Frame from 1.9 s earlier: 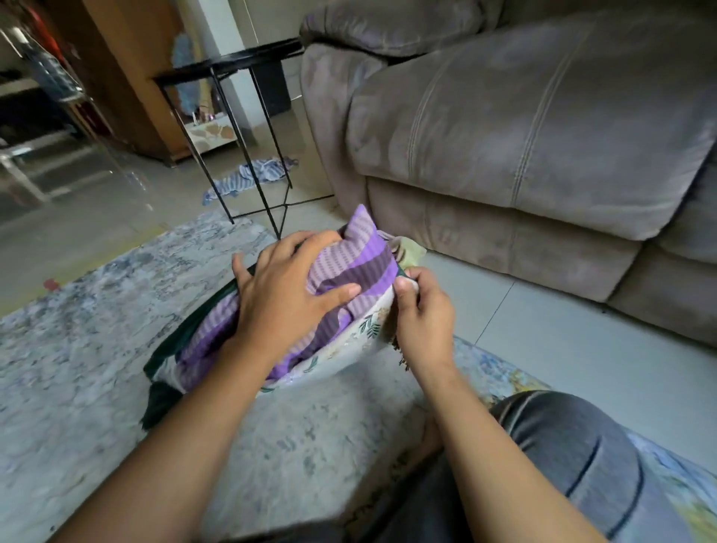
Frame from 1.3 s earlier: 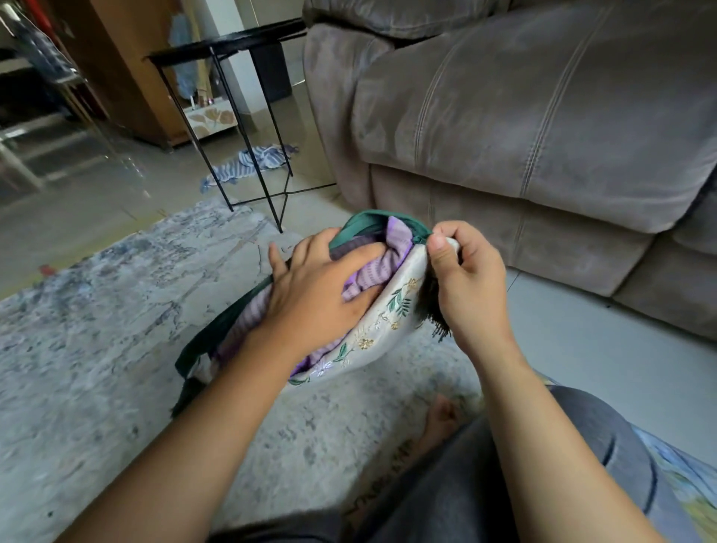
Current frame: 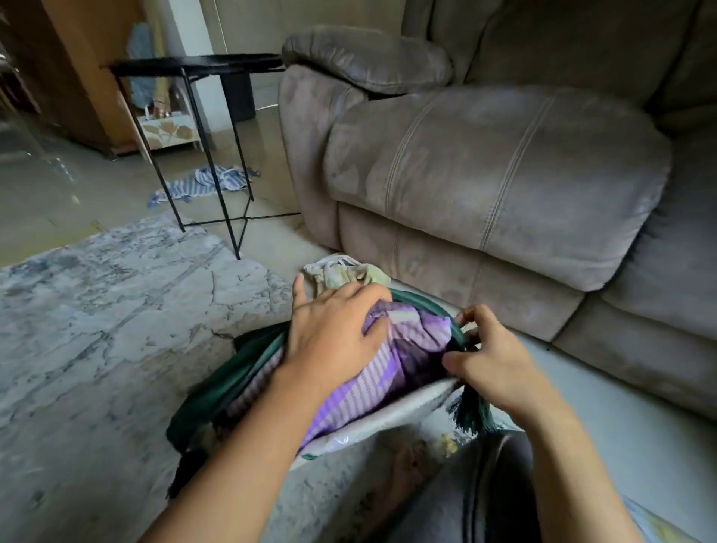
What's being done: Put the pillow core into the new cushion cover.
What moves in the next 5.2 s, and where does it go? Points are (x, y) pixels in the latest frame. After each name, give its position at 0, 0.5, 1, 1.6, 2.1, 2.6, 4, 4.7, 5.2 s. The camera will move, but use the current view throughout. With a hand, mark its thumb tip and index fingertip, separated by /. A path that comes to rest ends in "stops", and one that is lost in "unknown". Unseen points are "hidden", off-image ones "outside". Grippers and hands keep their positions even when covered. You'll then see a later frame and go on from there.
purple striped pillow core: (353, 369) (134, 284) (78, 422) (190, 332) (141, 262) (18, 375) (94, 298) (75, 321) (200, 316)
white embroidered cushion cover with green tassels: (347, 414) (150, 386) (184, 483) (222, 434) (173, 423) (132, 504) (15, 520) (61, 494) (105, 505)
left hand: (391, 315)/(384, 295) (150, 175)/(169, 130) (221, 326)/(241, 304) (29, 421)/(76, 336) outside outside outside outside (194, 381)/(208, 346)
right hand: (445, 354)/(454, 332) (261, 225)/(279, 226) (225, 260)/(239, 249) (387, 241)/(386, 235) (341, 184)/(336, 175) (241, 278)/(230, 277) outside (237, 300)/(225, 279) (256, 317)/(247, 280)

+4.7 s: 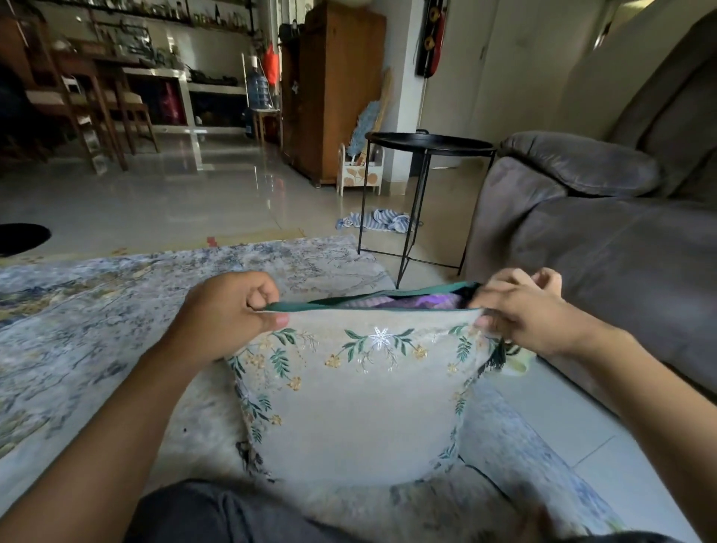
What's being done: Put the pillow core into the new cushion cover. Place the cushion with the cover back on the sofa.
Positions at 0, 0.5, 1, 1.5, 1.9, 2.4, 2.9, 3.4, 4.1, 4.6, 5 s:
purple striped pillow core: (398, 301) (458, 324) (336, 355) (347, 366) (332, 372) (330, 340) (316, 321) hidden hidden hidden hidden
white embroidered cushion cover with green tassels: (364, 392) (383, 410) (415, 409) (442, 410) (430, 416) (414, 400) (397, 403) (389, 384) (374, 381) (384, 352) (383, 379)
left hand: (289, 318)/(278, 303) (463, 361)/(450, 345) (502, 361)/(478, 348) (529, 333)/(527, 325) (505, 326)/(512, 321) (463, 279)/(458, 284) (422, 289)/(412, 293) (312, 284)/(328, 285) (284, 286)/(277, 277) (290, 270)/(265, 267) (303, 336)/(286, 299)
right hand: (475, 323)/(465, 307) (490, 339)/(489, 313) (515, 332)/(528, 334) (509, 338)/(511, 328) (502, 337)/(503, 326) (490, 305)/(488, 307) (453, 311)/(447, 284) (473, 305)/(475, 309) (459, 312)/(460, 308) (530, 274)/(518, 274) (470, 329)/(491, 321)

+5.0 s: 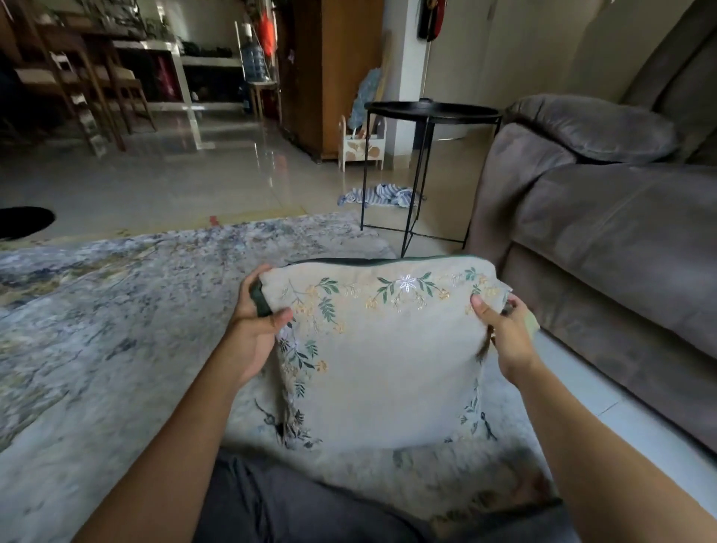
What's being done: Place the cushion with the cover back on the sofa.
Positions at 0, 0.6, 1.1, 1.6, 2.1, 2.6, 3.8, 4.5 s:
white embroidered cushion cover with green tassels: (381, 353) (432, 349) outside outside outside outside outside outside
left hand: (300, 312)/(282, 276) (331, 277)/(297, 249) (631, 95)/(554, 92) outside outside outside outside outside
right hand: (468, 301)/(489, 294) (570, 288)/(581, 262) outside outside outside outside outside outside

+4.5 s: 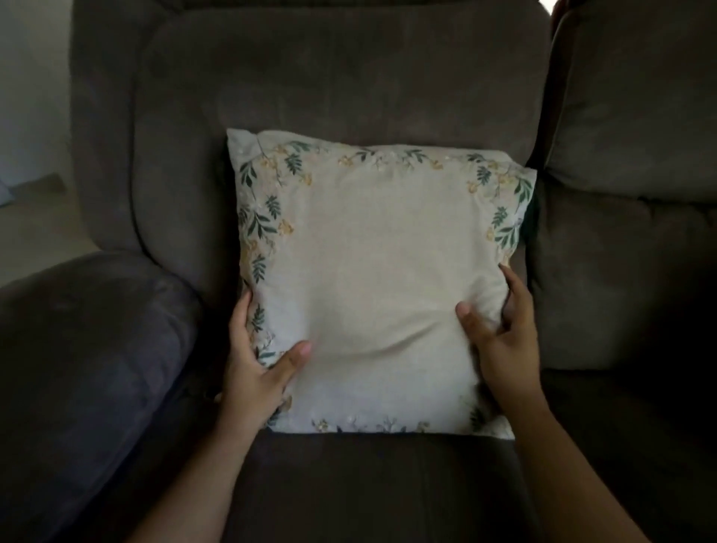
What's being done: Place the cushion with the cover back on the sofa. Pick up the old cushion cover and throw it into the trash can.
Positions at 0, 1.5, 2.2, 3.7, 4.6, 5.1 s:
white embroidered cushion cover with green tassels: (381, 289) (394, 309) (387, 298) (393, 270) stops
left hand: (311, 348)/(253, 289) (316, 399)/(243, 315) (316, 399)/(254, 311) outside/(232, 479) unknown
right hand: (461, 304)/(500, 265) (242, 205)/(235, 172) (268, 204)/(267, 159) outside/(418, 501) outside unknown

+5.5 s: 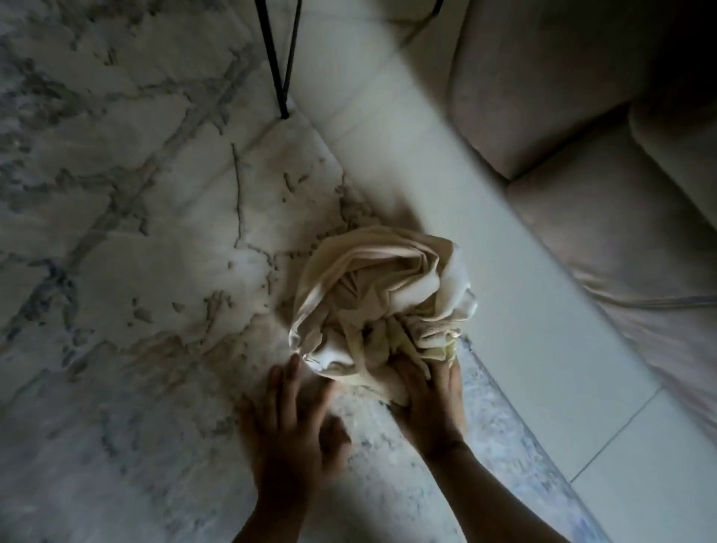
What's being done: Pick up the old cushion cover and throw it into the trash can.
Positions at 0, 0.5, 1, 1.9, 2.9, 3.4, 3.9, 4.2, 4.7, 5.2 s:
crumpled pale yellow-green cushion cover: (381, 311) (372, 326) hidden hidden hidden hidden hidden hidden hidden outside
left hand: (340, 427)/(332, 379) (207, 463)/(246, 371) unknown
right hand: (390, 400)/(392, 357) (373, 380)/(377, 332) unknown

